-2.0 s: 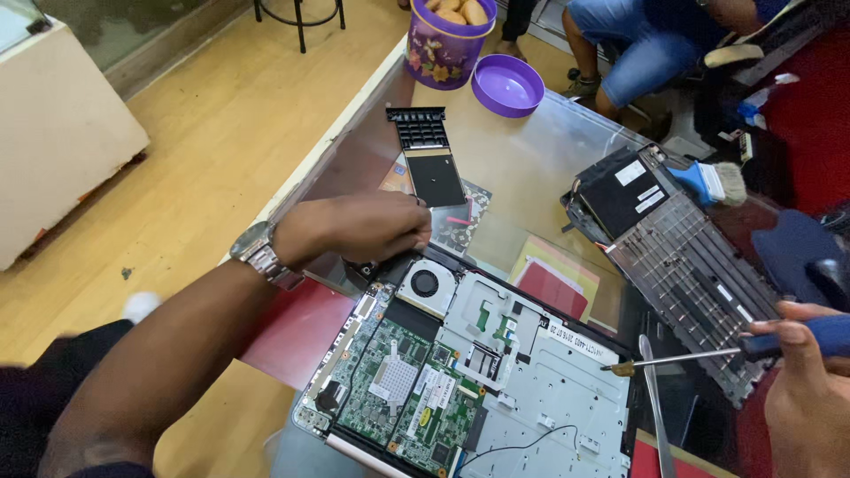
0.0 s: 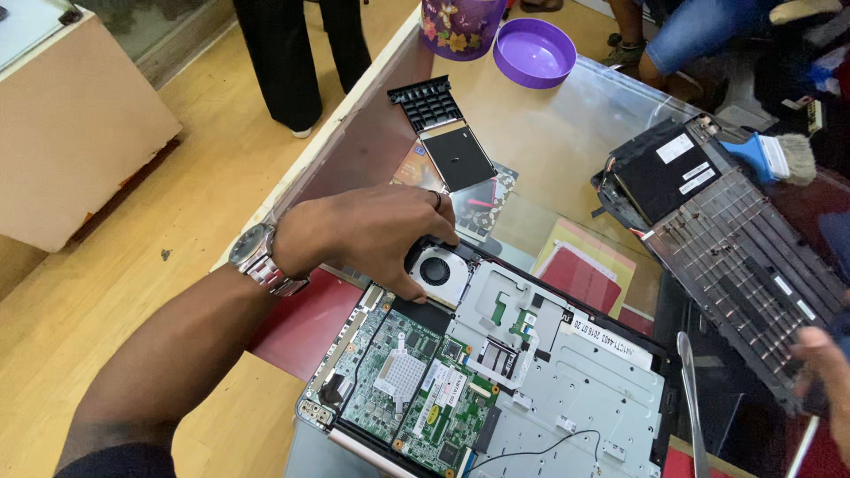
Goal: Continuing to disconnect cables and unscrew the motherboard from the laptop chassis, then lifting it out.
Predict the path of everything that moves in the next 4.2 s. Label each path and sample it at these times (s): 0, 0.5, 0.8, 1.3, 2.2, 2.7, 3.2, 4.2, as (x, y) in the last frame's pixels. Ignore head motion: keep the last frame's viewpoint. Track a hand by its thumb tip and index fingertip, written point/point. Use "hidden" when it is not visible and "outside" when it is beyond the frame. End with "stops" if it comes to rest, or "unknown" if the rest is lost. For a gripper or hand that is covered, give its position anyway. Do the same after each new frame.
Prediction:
blue-handled screwdriver: (814, 416) (783, 404) (780, 407) (761, 395) (720, 367) (811, 399) outside outside
metal butter knife: (692, 405) (692, 405) (692, 405) (692, 405) (692, 405) (692, 405) outside (614, 215)
left hand: (425, 300)/(445, 254) (430, 289)/(442, 264) (427, 290)/(440, 265) (442, 271)/(446, 254) (452, 211)/(448, 206) (518, 287)/(536, 273) (703, 410)/(746, 403) (590, 213)/(593, 210)
right hand: (793, 334)/(826, 295) (766, 332)/(800, 295) (756, 331)/(796, 293) (733, 329)/(766, 292) (693, 327)/(709, 301) (755, 307)/(758, 293) outside outside

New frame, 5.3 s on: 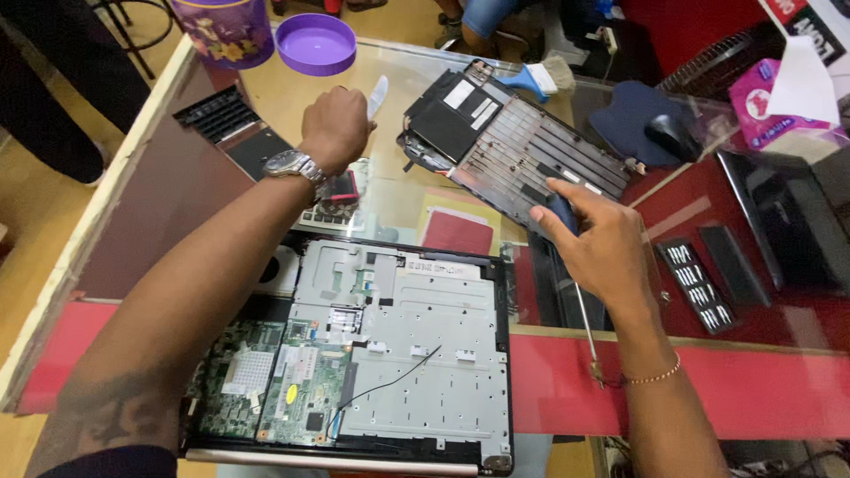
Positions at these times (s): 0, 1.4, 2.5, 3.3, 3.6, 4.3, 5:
blue-handled screwdriver: (575, 275) (538, 259) (550, 280) stops
metal butter knife: (371, 110) (362, 126) stops
silver laptop cooling fan: (274, 270) (274, 270) (268, 270) (259, 269) (237, 268) (264, 263) (265, 266)
left hand: (372, 126)/(355, 119) (231, 270)/(231, 243) (236, 200)/(235, 197) (243, 204)/(245, 189) (245, 206)/(249, 190) (241, 211)/(247, 197) (245, 220)/(230, 214)
right hand: (535, 211)/(546, 180) (522, 262)/(520, 214) (258, 302)/(255, 247) (248, 297)/(228, 237) (221, 289)/(207, 248) (254, 290)/(234, 239) (553, 297)/(567, 271)

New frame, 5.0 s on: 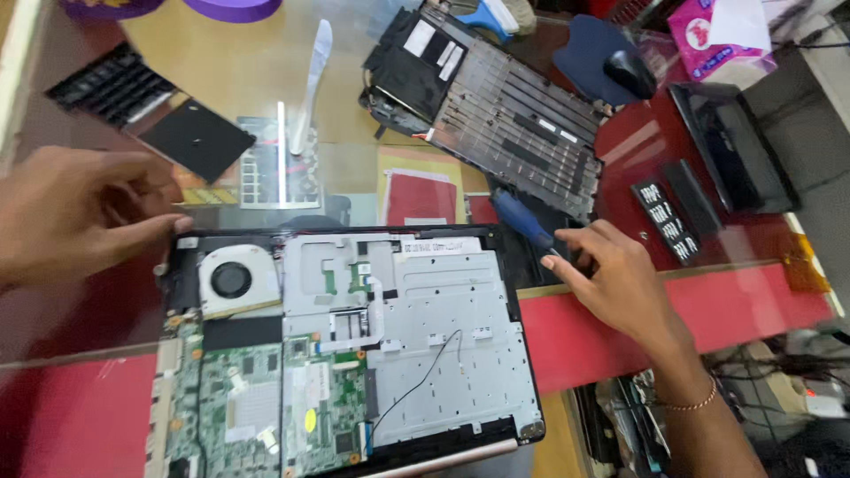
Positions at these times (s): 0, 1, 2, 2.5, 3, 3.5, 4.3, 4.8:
metal butter knife: (311, 88) (344, 96) (370, 217) (389, 309) (387, 311) (385, 314) stops
left hand: (191, 228)/(167, 223) (178, 200)/(161, 191) (181, 336)/(104, 327) (182, 346)/(122, 325) (190, 344)/(137, 326) (193, 342)/(144, 322) (190, 346)/(150, 320) (190, 343)/(142, 322)
right hand: (551, 262)/(560, 233) (325, 60)/(337, 43) (310, 343)/(293, 321) (313, 331)/(291, 318) (319, 327)/(282, 316) (314, 328)/(281, 318) stops

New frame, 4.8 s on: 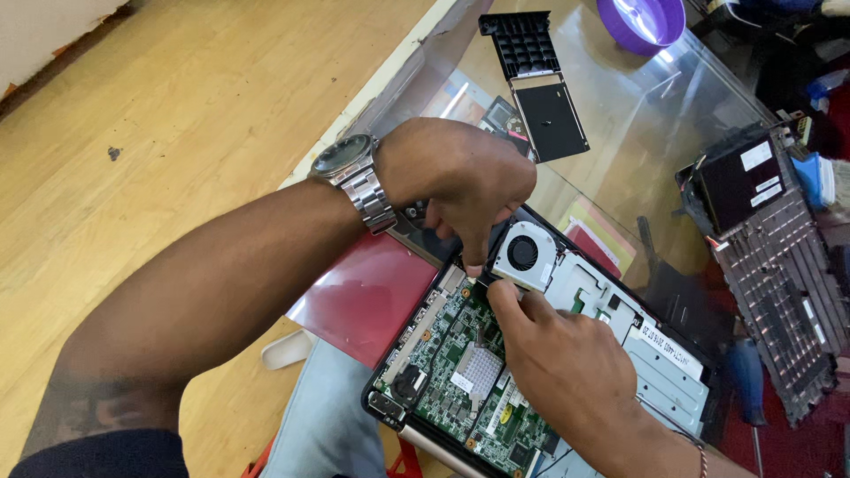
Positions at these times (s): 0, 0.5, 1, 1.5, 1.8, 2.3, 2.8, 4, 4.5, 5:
left hand: (475, 280)/(458, 239) (476, 280)/(461, 235) (472, 271)/(454, 238) (473, 259)/(452, 240) (472, 273)/(457, 238) (475, 276)/(456, 241) (470, 267)/(454, 241) (478, 258)/(497, 219) (471, 266)/(467, 241) (468, 268)/(476, 240)

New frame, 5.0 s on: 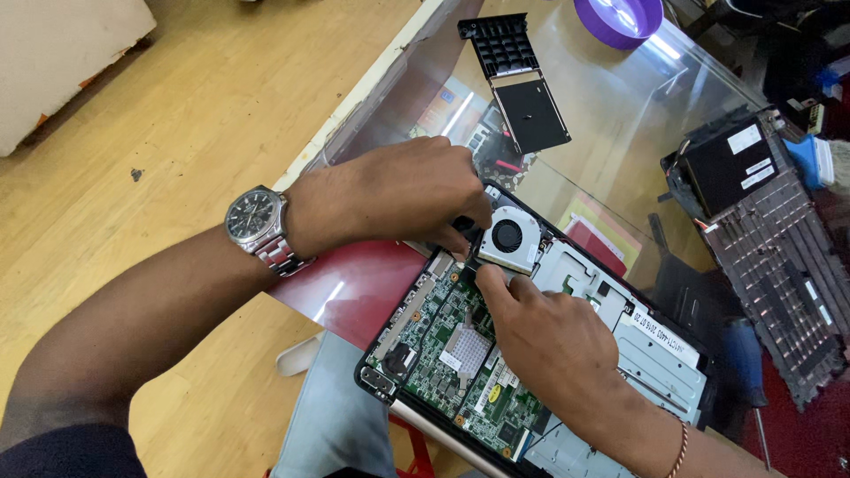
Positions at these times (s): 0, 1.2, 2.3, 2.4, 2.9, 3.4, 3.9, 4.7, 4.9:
metal butter knife: (586, 348) (630, 344) (783, 353) (789, 356) (768, 351) (759, 342) (748, 345) (722, 325) (681, 182)
silver laptop cooling fan: (509, 238) (510, 237) (552, 201) (563, 140) (481, 38) (521, 50) (528, 77) (532, 34) (503, 20)
left hand: (456, 253)/(462, 227) (473, 230)/(471, 228) (540, 238)/(590, 152) (547, 180)/(598, 88) (481, 68)/outside (526, 83)/(520, 45) (532, 103)/(526, 65) (537, 65)/(532, 9) (510, 52)/outside
right hand: (505, 305)/(492, 280) (523, 303)/(540, 286) (755, 329)/(769, 329) (761, 332)/(774, 333) (732, 337)/(752, 327) (721, 336)/(745, 325) (713, 338)/(738, 328) (673, 287)/(676, 279) (594, 158)/(602, 156)

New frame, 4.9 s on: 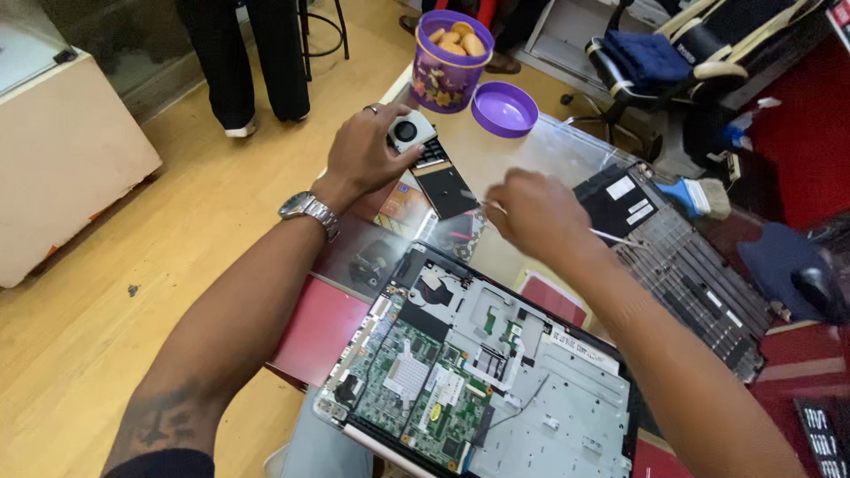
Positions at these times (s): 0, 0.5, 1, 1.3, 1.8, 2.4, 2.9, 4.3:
metal butter knife: (558, 222) (513, 208) (513, 209) (519, 209) (523, 216) (519, 215) (602, 260) (664, 360)
silver laptop cooling fan: (408, 131) (414, 129) (416, 137) (424, 151) (434, 172) (441, 175) stops
left hand: (419, 150)/(410, 112) (426, 147)/(415, 110) (425, 157)/(418, 113) (432, 168)/(433, 127) (439, 188)/(436, 164) (444, 188)/(446, 164) (439, 152)/(432, 131) (413, 240)/(410, 243)
right hand: (492, 214)/(500, 212) (451, 193)/(451, 189) (447, 193)/(456, 193) (456, 192)/(465, 190) (464, 192)/(465, 192) (471, 195)/(469, 193) (588, 250)/(591, 237) (655, 359)/(662, 353)

